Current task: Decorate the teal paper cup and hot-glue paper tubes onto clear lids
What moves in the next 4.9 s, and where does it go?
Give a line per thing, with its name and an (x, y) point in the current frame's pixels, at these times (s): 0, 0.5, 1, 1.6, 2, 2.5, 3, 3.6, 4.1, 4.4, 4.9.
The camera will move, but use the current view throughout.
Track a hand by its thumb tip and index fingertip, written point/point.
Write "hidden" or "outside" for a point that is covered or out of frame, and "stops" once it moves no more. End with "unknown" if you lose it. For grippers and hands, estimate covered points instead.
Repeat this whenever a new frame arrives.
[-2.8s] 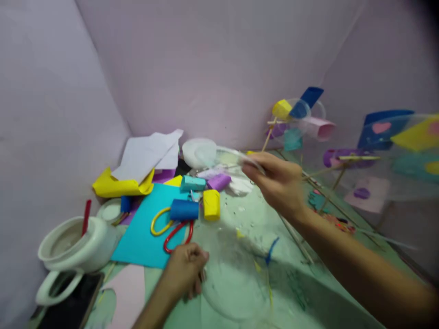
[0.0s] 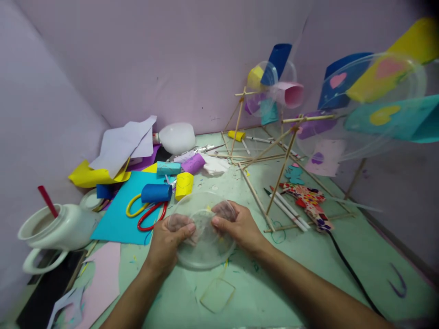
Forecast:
clear round plastic lid: (202, 229) (205, 225) (198, 223) (200, 225) (198, 227) (173, 221) (174, 220) (178, 218) stops
floral patterned hot glue gun: (307, 200) (307, 200) (307, 200) (311, 192) (353, 221) (229, 213) (220, 224) stops
left hand: (200, 226)/(193, 226) (200, 228)/(196, 219) (198, 227)/(193, 217) (199, 228)/(194, 218) (198, 229)/(193, 220) (175, 221)/(170, 216) (173, 224)/(166, 220) (177, 224)/(171, 218) (176, 225)/(172, 220) stops
right hand: (211, 221)/(214, 213) (212, 219)/(216, 207) (325, 207)/(322, 215) (311, 200)/(318, 207) (335, 248)/(332, 241) (217, 239)/(209, 222) (210, 244)/(202, 234) (208, 246)/(198, 226) (209, 245)/(206, 248) (207, 248)/(199, 238) (208, 248)/(200, 225)

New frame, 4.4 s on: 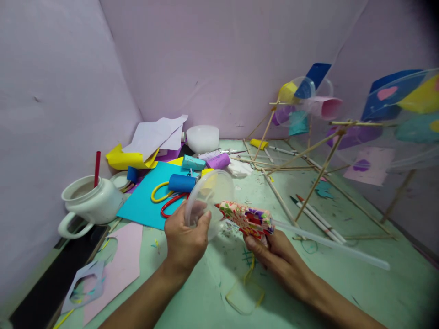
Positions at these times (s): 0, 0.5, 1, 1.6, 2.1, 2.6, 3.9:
clear round plastic lid: (209, 204) (209, 205) (210, 206) (213, 210) (219, 202) (200, 205) (209, 208)
floral patterned hot glue gun: (248, 218) (248, 220) (248, 221) (250, 225) (246, 233) hidden (247, 223)
left hand: (208, 211)/(204, 207) (208, 212)/(204, 207) (208, 213)/(204, 207) (212, 214)/(206, 209) (208, 216)/(207, 211) (198, 204)/(192, 200) (207, 214)/(205, 207)
right hand: (243, 236)/(229, 228) (244, 237)/(230, 216) (245, 238)/(230, 217) (251, 241)/(241, 209) (254, 253)/(234, 230) unknown

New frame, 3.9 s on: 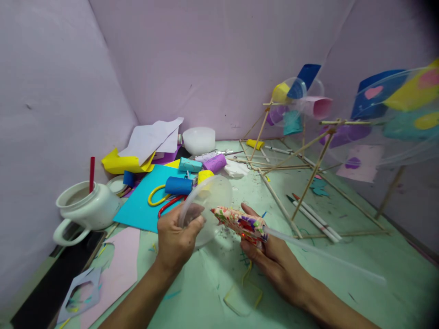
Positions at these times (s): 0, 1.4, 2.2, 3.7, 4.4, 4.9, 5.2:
left hand: (203, 217)/(201, 210) (204, 217)/(204, 212) (204, 216)/(204, 211) (204, 216)/(205, 209) (204, 217)/(206, 212) (204, 219)/(208, 220) (203, 217)/(206, 219)
right hand: (240, 242)/(227, 215) (239, 242)/(225, 215) (241, 242)/(226, 216) (238, 239)/(223, 215) (235, 239)/(222, 221) (236, 231)/(239, 258) (238, 239)/(231, 238)

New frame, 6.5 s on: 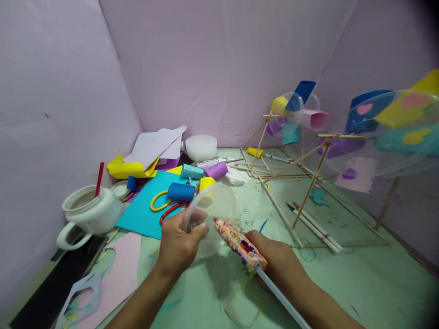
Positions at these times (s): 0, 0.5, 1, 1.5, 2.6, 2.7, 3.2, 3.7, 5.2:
floral patterned hot glue gun: (241, 244) (246, 239) (246, 229) (246, 231) (242, 245) (242, 245) (243, 245) (245, 245) hidden
left hand: (206, 223)/(206, 218) (206, 226)/(206, 219) (206, 225)/(208, 221) (208, 226)/(213, 225) (206, 227)/(209, 227) (205, 227)/(209, 230) (206, 229)/(210, 228) (206, 229)/(209, 231) (204, 217)/(197, 212)
right hand: (245, 257)/(244, 256) (237, 252)/(229, 245) (236, 246)/(238, 265) (233, 250)/(237, 258) (251, 253)/(243, 252) (250, 253)/(243, 250) (246, 252)/(242, 249) (245, 252)/(243, 249) unknown

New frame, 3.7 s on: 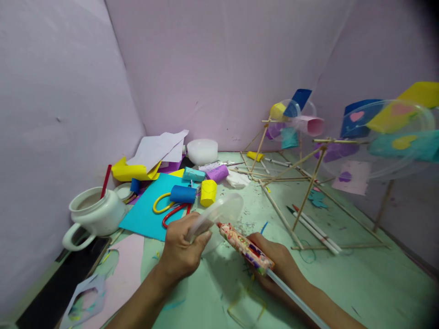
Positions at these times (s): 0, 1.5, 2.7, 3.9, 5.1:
clear round plastic lid: (215, 219) (210, 216) (216, 216) (219, 217) (241, 230)
floral patterned hot glue gun: (246, 248) hidden (250, 229) (256, 239) (314, 208)
left hand: (208, 230)/(212, 231) (207, 218)/(200, 213) (211, 228)/(217, 225) (205, 229)/(213, 225) (195, 224)/(190, 190)

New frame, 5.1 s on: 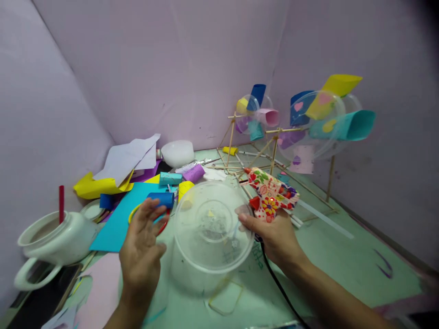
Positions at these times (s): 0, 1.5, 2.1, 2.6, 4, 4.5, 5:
clear round plastic lid: (213, 227) (187, 218) (187, 221) (200, 225) (189, 217) stops
floral patterned hot glue gun: (271, 194) (225, 232) (223, 227) (229, 229) (221, 226) stops
left hand: (165, 231)/(156, 199) (181, 232)/(180, 230) (183, 235)/(186, 241) (182, 255)/(194, 241) (184, 234)/(187, 235) (185, 233)/(187, 235) (185, 232)/(185, 232)
right hand: (237, 214)/(243, 209) (219, 244)/(224, 247) (213, 248)/(226, 264) (222, 240)/(237, 259) (213, 245)/(224, 265) (214, 246)/(217, 247) (221, 261)/(225, 255)

